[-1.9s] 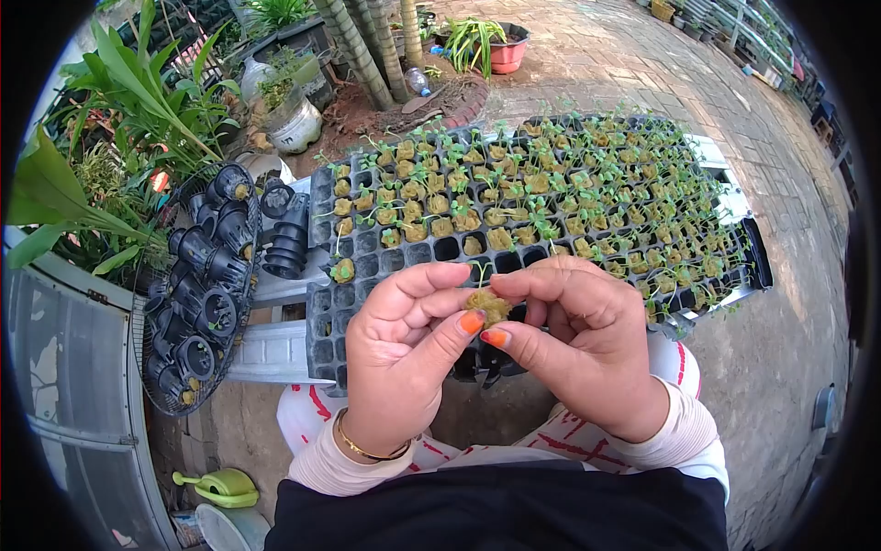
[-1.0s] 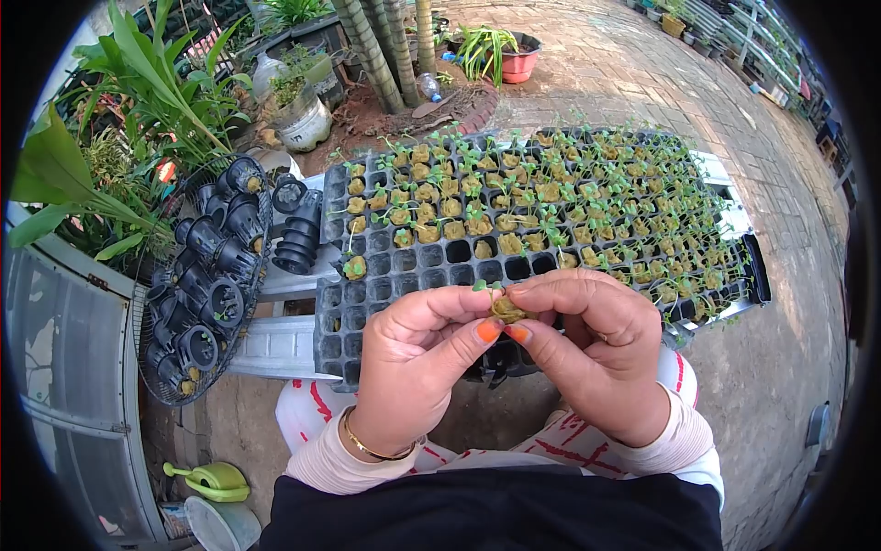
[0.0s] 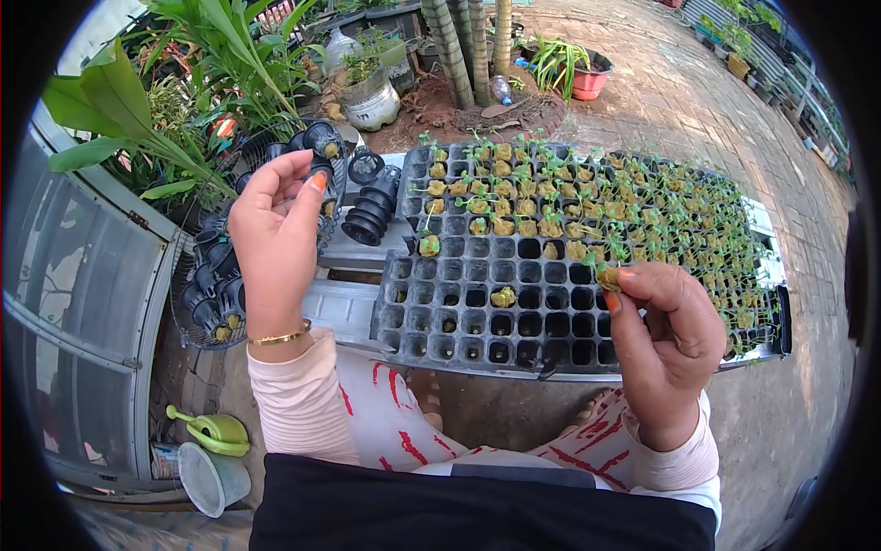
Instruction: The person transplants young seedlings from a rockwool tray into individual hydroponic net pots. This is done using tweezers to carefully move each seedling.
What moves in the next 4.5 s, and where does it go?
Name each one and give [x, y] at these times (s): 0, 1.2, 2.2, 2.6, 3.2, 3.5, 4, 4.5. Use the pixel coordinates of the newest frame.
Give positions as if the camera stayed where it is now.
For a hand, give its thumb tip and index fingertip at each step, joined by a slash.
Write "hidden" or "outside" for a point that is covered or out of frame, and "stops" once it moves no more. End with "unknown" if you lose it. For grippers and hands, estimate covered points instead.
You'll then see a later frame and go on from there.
seedling in rockwool cube: [608, 278] [631, 275] [610, 280] [604, 281] [593, 302] stops
black plastic net pot: [365, 167] [456, 237] [521, 286] [524, 288] [535, 291] [535, 290] stops
left hand: [318, 178]/[310, 157] [406, 212]/[444, 176] [508, 283]/[510, 238] [517, 286]/[513, 242] [531, 287]/[527, 246] [529, 284]/[530, 244] [544, 297]/[541, 251] [540, 286]/[535, 241]
right hand: [621, 300]/[626, 283] [641, 296]/[654, 281] [620, 324]/[627, 292] [612, 324]/[619, 293] [603, 320]/[608, 299] [598, 323]/[603, 309] [596, 311]/[600, 297] [601, 317]/[595, 292]

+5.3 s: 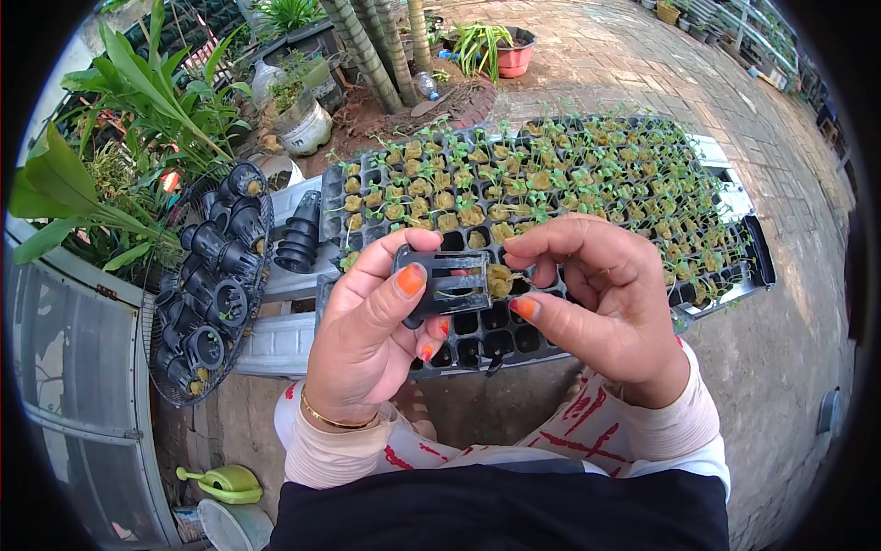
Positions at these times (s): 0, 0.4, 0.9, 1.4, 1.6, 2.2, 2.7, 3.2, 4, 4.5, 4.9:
seedling in rockwool cube: [500, 281] [508, 288] [502, 286] [512, 294] [511, 295] [514, 291] [511, 286] [508, 282] [491, 277] [499, 280] [491, 286]
black plastic net pot: [445, 282] [452, 286] [446, 288] [458, 293] [459, 294] [460, 292] [465, 312] [529, 261] [506, 234] [517, 228] [509, 235]
left hand: [404, 268]/[429, 239] [422, 277]/[437, 240] [390, 265]/[436, 243] [375, 251]/[450, 248] [379, 255]/[448, 252] [405, 275]/[445, 249] [492, 364]/[452, 250] [467, 302]/[458, 244] [493, 302]/[474, 280] [467, 292]/[472, 272] [466, 294]/[468, 280]
right hand: [529, 307]/[518, 248] [519, 307]/[512, 274] [530, 315]/[516, 254] [542, 304]/[524, 291] [539, 299]/[524, 288] [536, 312]/[520, 266] [507, 343]/[487, 277] [525, 316]/[539, 227] [506, 266]/[521, 213] [523, 251]/[533, 200] [506, 268]/[522, 208]

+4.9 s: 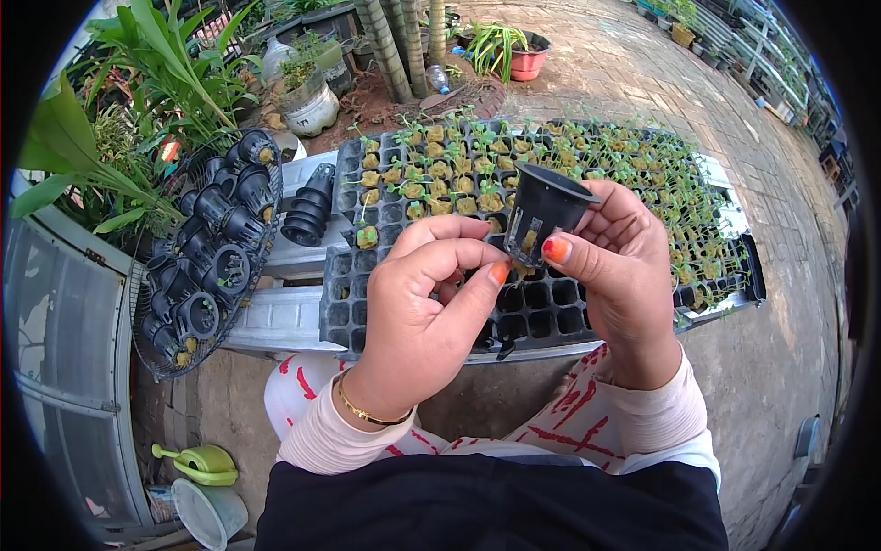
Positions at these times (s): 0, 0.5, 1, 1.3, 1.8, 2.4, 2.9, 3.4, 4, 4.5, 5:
seedling in rockwool cube: [522, 263] [541, 262] [543, 275] [537, 293] [527, 288] [518, 283] [519, 283] [517, 276] [461, 275] [249, 251] [148, 240]
black plastic net pot: [545, 215] [561, 212] [568, 257] [554, 315] [521, 270] [481, 239] [488, 244] [475, 232] [431, 227] [271, 236] [125, 222]
left hand: [496, 270]/[498, 257] [509, 340]/[507, 322] [508, 314]/[506, 276] [461, 276]/[473, 273] [524, 326]/[515, 239] [469, 262]/[479, 207] [478, 272]/[487, 212] [464, 259]/[470, 199] [417, 248]/[422, 192] [241, 266]/[269, 205] [87, 321]/[105, 272]
right hand: [543, 244]/[556, 193] [572, 231]/[572, 185] [581, 312]/[580, 206] [564, 336]/[568, 260] [543, 319]/[537, 244] [527, 298]/[528, 274] [523, 289]/[531, 290] [547, 274]/[538, 270] [519, 287]/[516, 228] [300, 303]/[318, 211] [129, 244]/[149, 204]

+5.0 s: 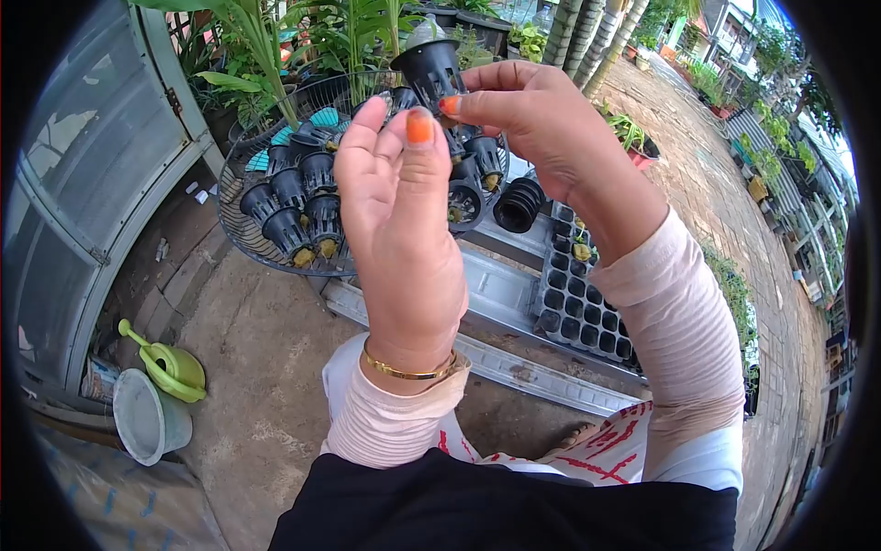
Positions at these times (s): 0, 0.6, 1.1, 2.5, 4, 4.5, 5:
thin wooden stick: hidden hidden hidden [737, 332] [725, 332] [741, 353] [730, 369]
left hand: [406, 123]/[392, 98] [127, 226]/[158, 180] [552, 177]/[544, 154] [650, 312]/[655, 294] [673, 358]/[687, 340] [674, 366]/[690, 349] [686, 391]/[704, 373]
right hand: [448, 103]/[459, 88] [307, 180]/[312, 164] [779, 238]/[743, 216] [744, 333]/[749, 327] [728, 339]/[733, 330] [742, 360]/[746, 353] [734, 372]/[740, 364]

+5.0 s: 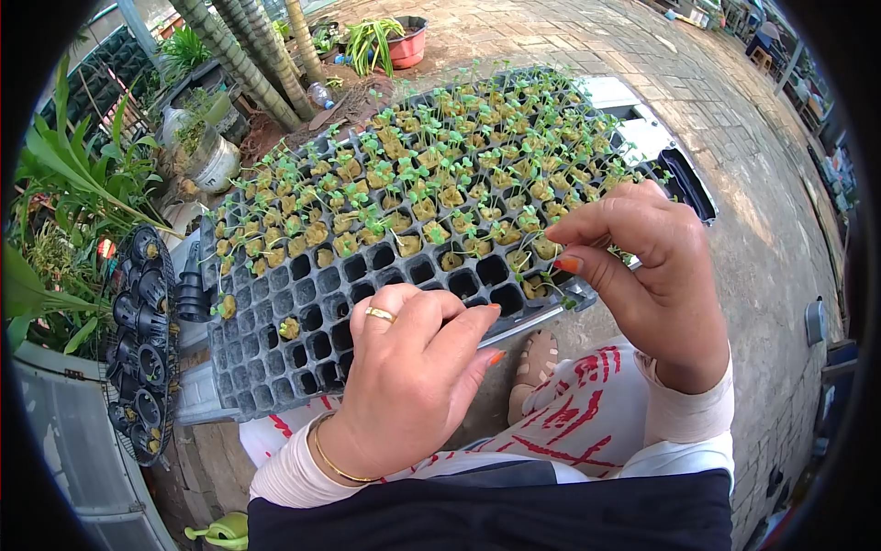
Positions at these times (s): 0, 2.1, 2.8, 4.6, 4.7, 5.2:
thin wooden stick: [553, 266] [529, 259] [530, 254] hidden hidden [525, 254]
right hand: [574, 258]/[569, 241] [543, 258]/[536, 251] [545, 247]/[534, 236] unknown

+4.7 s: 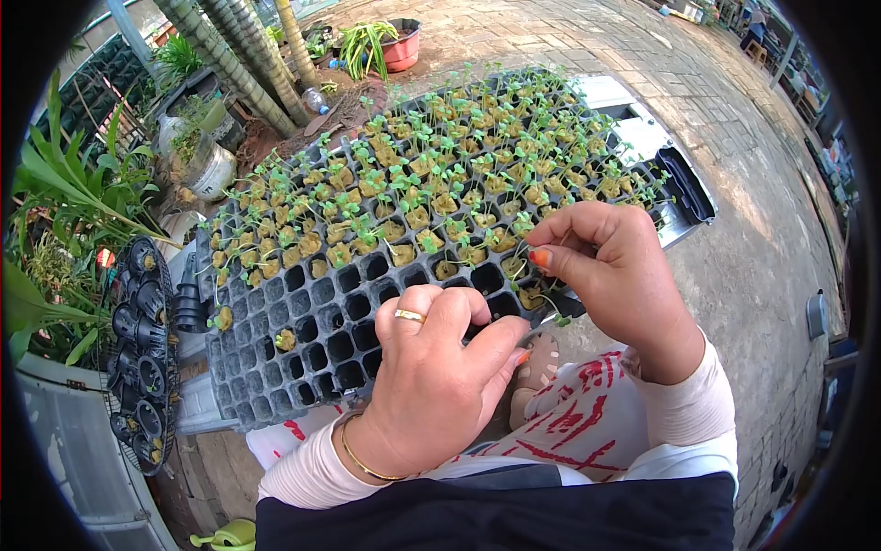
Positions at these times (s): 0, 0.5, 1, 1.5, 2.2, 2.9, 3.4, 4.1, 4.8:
thin wooden stick: hidden [526, 261] [542, 246] [608, 227] [242, 367] [246, 341] [264, 324] [303, 321] [259, 360]
seedling in rockwool cube: [531, 296] [531, 296] [529, 300] [478, 332] [233, 368] [246, 361] [247, 366] [251, 370] [267, 375]
left hand: [503, 361]/[516, 330] [491, 337]/[507, 305] [504, 328]/[509, 294] [470, 362]/[454, 318] [227, 385]/[232, 343] [241, 380]/[251, 337] [242, 389]/[258, 337] [247, 388]/[260, 341] [267, 394]/[276, 341]

